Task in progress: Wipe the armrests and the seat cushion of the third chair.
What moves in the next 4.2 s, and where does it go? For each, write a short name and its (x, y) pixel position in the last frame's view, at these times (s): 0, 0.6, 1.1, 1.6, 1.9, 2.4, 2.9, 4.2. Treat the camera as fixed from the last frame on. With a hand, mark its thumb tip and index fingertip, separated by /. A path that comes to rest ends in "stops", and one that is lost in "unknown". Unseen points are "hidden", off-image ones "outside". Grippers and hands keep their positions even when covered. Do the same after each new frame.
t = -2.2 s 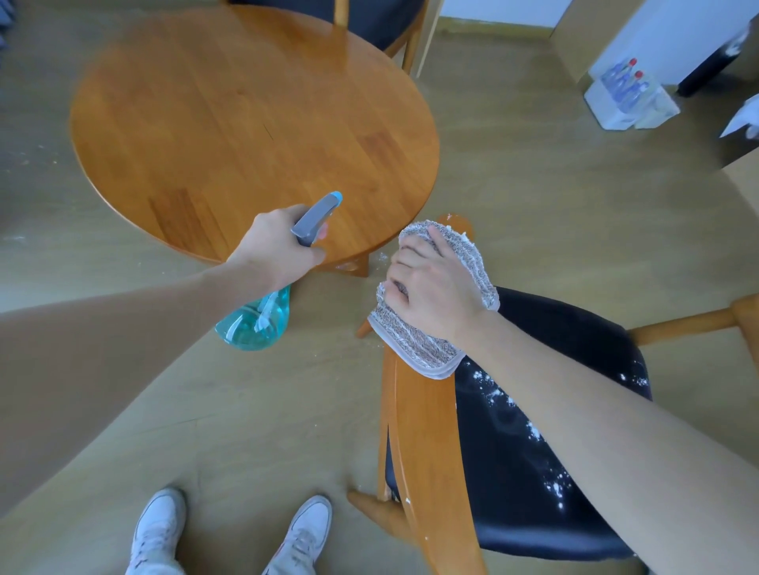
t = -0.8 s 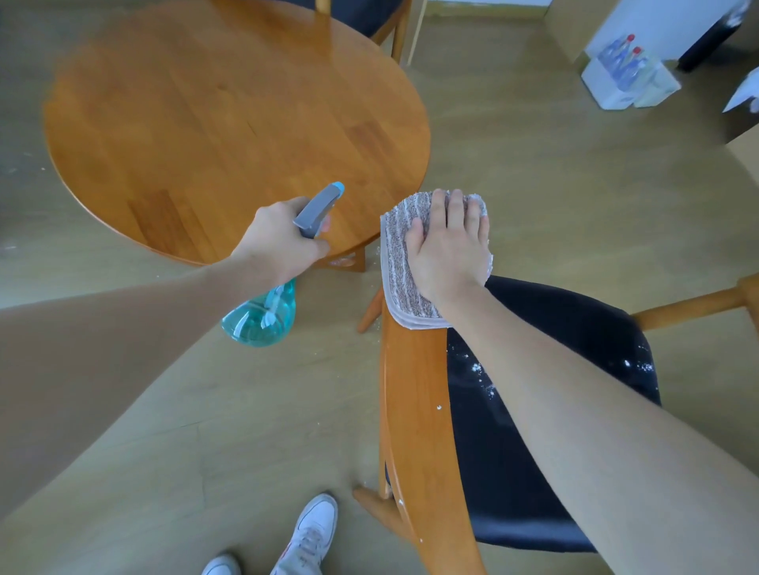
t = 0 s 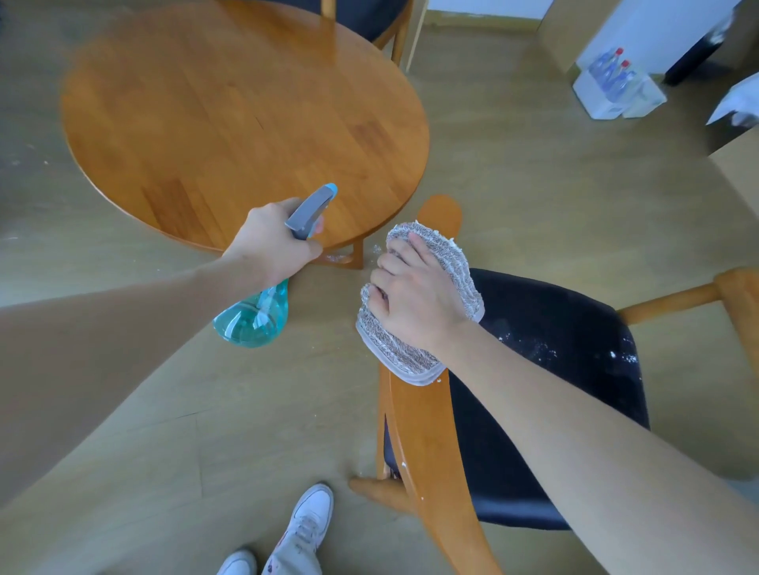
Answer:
teal spray bottle with grey head: (261, 303) (241, 407) (246, 414) (302, 348) (315, 329) (317, 308) (310, 315) (260, 528)
grey striped cleaning cloth: (419, 302) (421, 415) (409, 389) (419, 304) (417, 305) (421, 265) (431, 257) (432, 436)
left hand: (312, 239)/(323, 225) (302, 339)/(321, 316) (306, 331)/(315, 315) (347, 268)/(351, 256) (356, 253)/(356, 241) (358, 238)/(360, 227) (356, 242)/(358, 227) (318, 409)/(317, 388)
right hand: (377, 278)/(385, 287) (367, 394)/(377, 393) (379, 364)/(377, 333) (408, 264)/(409, 226) (383, 292)/(384, 257) (385, 245)/(399, 206) (384, 253)/(382, 245) (386, 472)/(388, 457)

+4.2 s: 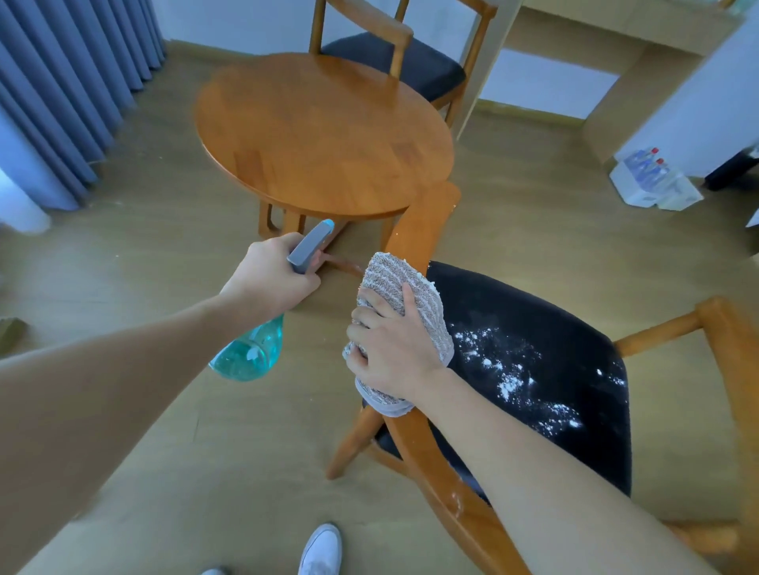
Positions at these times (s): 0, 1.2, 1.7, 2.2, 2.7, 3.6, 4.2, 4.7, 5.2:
teal spray bottle with grey head: (256, 337) (268, 333) (289, 279) (276, 278) (283, 261) (285, 189) (291, 202) (289, 251) (296, 215)
grey striped cleaning cloth: (400, 332) (390, 342) (407, 268) (406, 262) (407, 253) (443, 205) (419, 241) (403, 280) (420, 230)
left hand: (318, 264)/(320, 252) (325, 275)/(338, 257) (340, 218)/(338, 214) (327, 215)/(326, 208) (323, 209)/(325, 198) (328, 154)/(333, 149) (344, 169)/(352, 162) (348, 216)/(358, 207) (347, 187)/(358, 182)
right hand: (357, 342)/(363, 350) (362, 329)/(372, 286) (371, 250)/(390, 213) (368, 253)/(408, 228) (380, 234)/(417, 209) (420, 200)/(430, 181) (388, 240)/(386, 223) (372, 289)/(370, 255) (392, 228)/(402, 197)

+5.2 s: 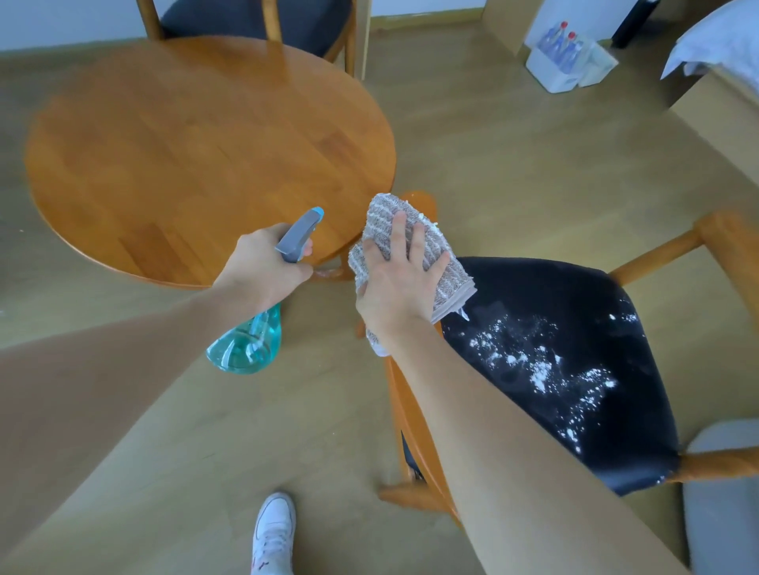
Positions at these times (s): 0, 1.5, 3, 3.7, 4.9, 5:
teal spray bottle with grey head: (253, 328) (210, 338) (217, 334) (204, 327) (222, 392) (228, 377)
grey striped cleaning cloth: (408, 270) (406, 326) (413, 237) (413, 227) (412, 318) (409, 288)
left hand: (302, 263)/(313, 246) (265, 263)/(272, 237) (270, 265)/(277, 245) (252, 257)/(265, 238) (290, 313)/(301, 295) (292, 302)/(301, 286)
right hand: (373, 280)/(370, 235) (386, 374)/(376, 351) (385, 246)/(376, 230) (386, 219)/(385, 203) (373, 328)/(369, 315) (369, 298)/(368, 287)

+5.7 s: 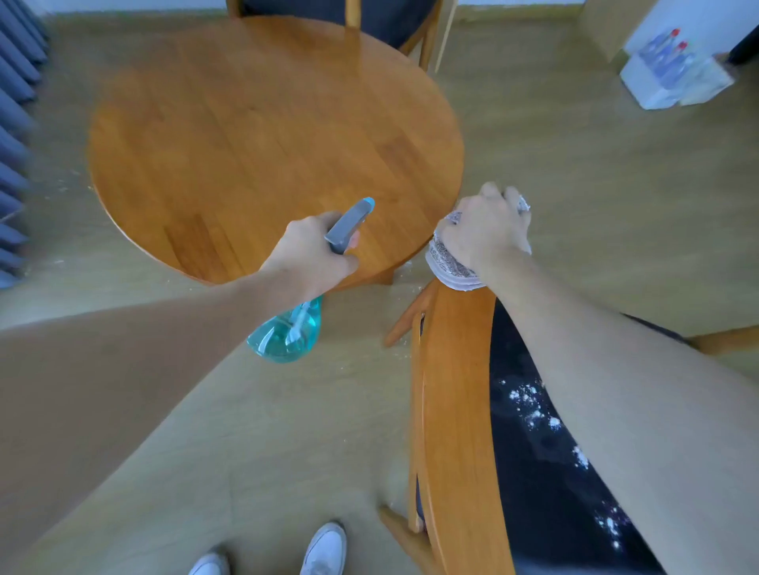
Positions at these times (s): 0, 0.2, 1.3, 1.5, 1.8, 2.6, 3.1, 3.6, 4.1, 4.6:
teal spray bottle with grey head: (292, 322) (271, 310) (171, 126) (169, 129) (166, 119) stops
grey striped cleaning cloth: (472, 249) (473, 229) (292, 136) (285, 134) (278, 145) (293, 200) (282, 185) (169, 36) outside outside
left hand: (346, 255)/(356, 240) (322, 238)/(333, 223) (189, 76)/(176, 43) (188, 87)/(167, 35) (182, 127)/(136, 40) (257, 207)/(269, 154) (250, 121)/(261, 137) outside outside outside
right hand: (452, 215)/(458, 216) (467, 184)/(472, 195) (278, 101)/(299, 107) (272, 99)/(291, 104) (263, 108)/(283, 111) (287, 180)/(289, 161) (284, 140)/(283, 149) outside outside unknown

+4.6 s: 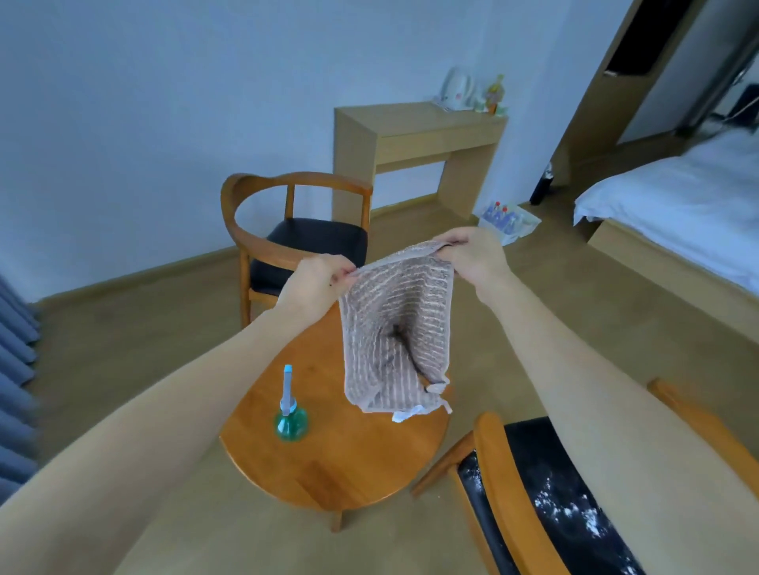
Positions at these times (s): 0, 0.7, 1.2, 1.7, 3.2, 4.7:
grey striped cleaning cloth: (397, 332) (421, 302) (389, 301) (378, 288) (390, 379) (380, 380)
left hand: (355, 273)/(357, 274) (381, 276)/(374, 295) (335, 299)/(326, 306) (308, 267)/(312, 270) (332, 398)/(335, 399) (318, 360)/(316, 357)
right hand: (434, 252)/(426, 244) (471, 219)/(465, 211) (460, 245)/(458, 236) (452, 248)/(448, 244) (454, 378)/(458, 386) (418, 355)/(419, 350)

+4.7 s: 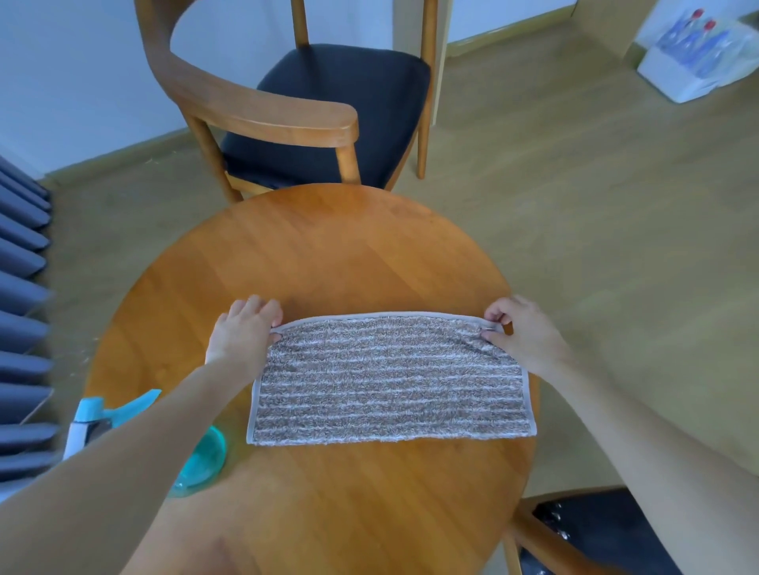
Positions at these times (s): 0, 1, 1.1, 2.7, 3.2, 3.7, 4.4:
grey striped cleaning cloth: (389, 379) (405, 355) (398, 357) (391, 247) (373, 355) (372, 371) (373, 370)
left hand: (273, 326)/(274, 317) (385, 328)/(389, 303) (384, 314)/(387, 288) (340, 190)/(342, 185) unknown
right hand: (480, 335)/(483, 326) (524, 314)/(531, 301) (517, 339)/(524, 334) (457, 262)/(476, 265) (404, 417)/(417, 428) (422, 385)/(444, 397) (428, 329)/(433, 320)

